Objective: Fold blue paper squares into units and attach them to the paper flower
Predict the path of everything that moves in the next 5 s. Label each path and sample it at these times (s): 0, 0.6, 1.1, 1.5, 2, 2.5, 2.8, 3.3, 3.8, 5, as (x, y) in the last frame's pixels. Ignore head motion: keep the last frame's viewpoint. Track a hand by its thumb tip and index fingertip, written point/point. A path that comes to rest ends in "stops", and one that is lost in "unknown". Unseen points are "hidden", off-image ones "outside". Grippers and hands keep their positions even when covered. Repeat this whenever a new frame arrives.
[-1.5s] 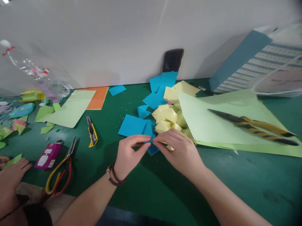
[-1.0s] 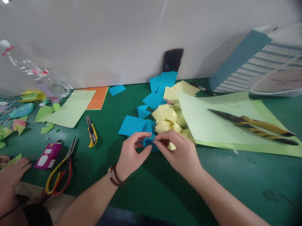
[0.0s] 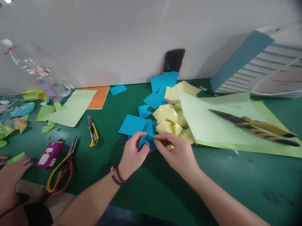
folded blue paper unit: (148, 142) (143, 142) (140, 144) (152, 133) (149, 138) (152, 138) (151, 137) (169, 122) (155, 111) (153, 103)
blue paper square: (133, 125) (133, 125) (133, 125) (133, 125) (133, 125) (133, 125) (133, 125) (133, 125) (134, 127) (139, 129)
left hand: (149, 143)/(151, 139) (147, 139)/(148, 137) (142, 140)/(144, 137) (137, 133)/(138, 121) (141, 136)/(142, 124) (148, 145)/(147, 126) (150, 145)/(147, 127) (118, 118)/(118, 116) (129, 125)/(123, 116) (140, 135)/(143, 137)
right hand: (157, 139)/(154, 139) (156, 143)/(152, 144) (147, 149)/(149, 152) (155, 142)/(155, 142) (154, 143)/(156, 145) (154, 146)/(154, 146) (152, 145)/(152, 145) (173, 124)/(179, 111) (159, 114)/(157, 103) (158, 137)/(151, 129)

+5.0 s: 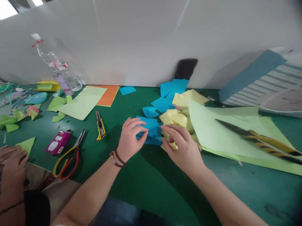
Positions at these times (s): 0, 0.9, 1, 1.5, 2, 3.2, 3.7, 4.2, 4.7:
blue paper square: (148, 127) (154, 137) (154, 140) (155, 142) (157, 144) (159, 143) (160, 139) (160, 132) (161, 132)
right hand: (165, 137)/(159, 129) (167, 138)/(168, 138) (166, 137)/(169, 139) (164, 138)/(166, 133) (164, 137)/(165, 139) (167, 136)/(168, 138) (169, 132)/(168, 132) (160, 137)/(165, 142) (161, 136)/(167, 140)

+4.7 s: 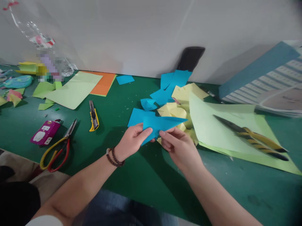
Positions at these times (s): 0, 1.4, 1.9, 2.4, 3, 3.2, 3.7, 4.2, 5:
blue paper square: (159, 126) (144, 161) (142, 162) (146, 161) (145, 162) (145, 162) (141, 161) (145, 162) (142, 163)
left hand: (153, 128)/(155, 140) (124, 165)/(125, 154) (135, 165)/(140, 163) (135, 165)/(140, 163) (135, 166)/(140, 164) (136, 166)/(140, 164) (130, 163)/(138, 164) (131, 163)/(139, 163) (134, 168)/(142, 150)
right hand: (160, 130)/(165, 134) (145, 149)/(144, 151) (146, 150)/(145, 154) (154, 144)/(151, 143) (151, 193)/(149, 188) (165, 187)/(166, 184) (149, 168)/(150, 170) (126, 172)/(128, 179) (153, 164)/(157, 164)

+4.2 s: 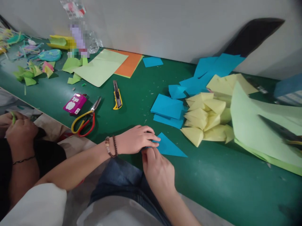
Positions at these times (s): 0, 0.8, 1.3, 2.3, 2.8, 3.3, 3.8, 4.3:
blue paper square: (166, 146) (162, 146) (162, 153) (165, 131) (167, 133) (166, 150) (160, 143) (161, 144)
left hand: (150, 144)/(158, 146) (155, 149)/(165, 133) (145, 140)/(151, 146) (163, 134)/(166, 126) (166, 133)/(170, 118) (161, 147)/(166, 131) (155, 144)/(159, 142) (157, 146)/(160, 142)
right hand: (146, 150)/(145, 157) (174, 149)/(177, 150) (180, 142)/(169, 138) (177, 138)/(177, 141) (174, 134)/(178, 129) (171, 143)/(174, 146) (167, 144)/(169, 143) (170, 142)/(163, 142)

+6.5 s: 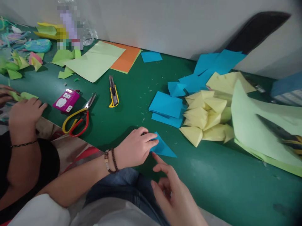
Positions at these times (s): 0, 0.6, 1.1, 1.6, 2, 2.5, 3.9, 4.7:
blue paper square: (160, 146) (159, 146) (159, 147) (160, 145) (158, 146) (159, 147) (156, 141) (178, 119)
left hand: (151, 146)/(158, 142) (151, 146)/(158, 142) (148, 145)/(158, 143) (147, 144)/(157, 143) (146, 142)/(155, 144) (141, 146)/(157, 143) (159, 119)/(167, 113) (163, 122)/(164, 111)
right hand: (155, 180)/(153, 173) (169, 173)/(169, 168) (176, 158)/(176, 158) (144, 147)/(145, 155) (131, 151)/(132, 154) (154, 172)/(154, 169) (171, 146)/(175, 148) (187, 130)/(190, 120)

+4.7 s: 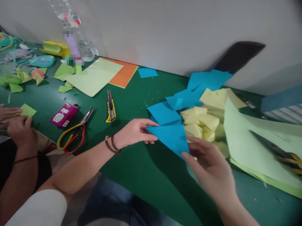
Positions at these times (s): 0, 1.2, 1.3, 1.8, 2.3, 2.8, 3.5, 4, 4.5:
blue paper square: (174, 137) (180, 146) (178, 146) (168, 148) (164, 145) (159, 154) (154, 162) (156, 164) (156, 160)
left hand: (159, 140)/(160, 128) (165, 128)/(167, 140) (167, 131)/(169, 141) (164, 138)/(171, 139) (165, 140)/(158, 142) (161, 157)/(160, 144) (144, 177)/(150, 167) (145, 171)/(150, 166) (144, 170)/(151, 166)
right hand: (183, 150)/(186, 139) (186, 150)/(193, 143) (183, 150)/(187, 147) (176, 158)/(177, 147) (189, 155)/(198, 139) (173, 169)/(166, 163) (166, 168)/(162, 168) (165, 160)/(161, 154) (164, 156)/(163, 152)

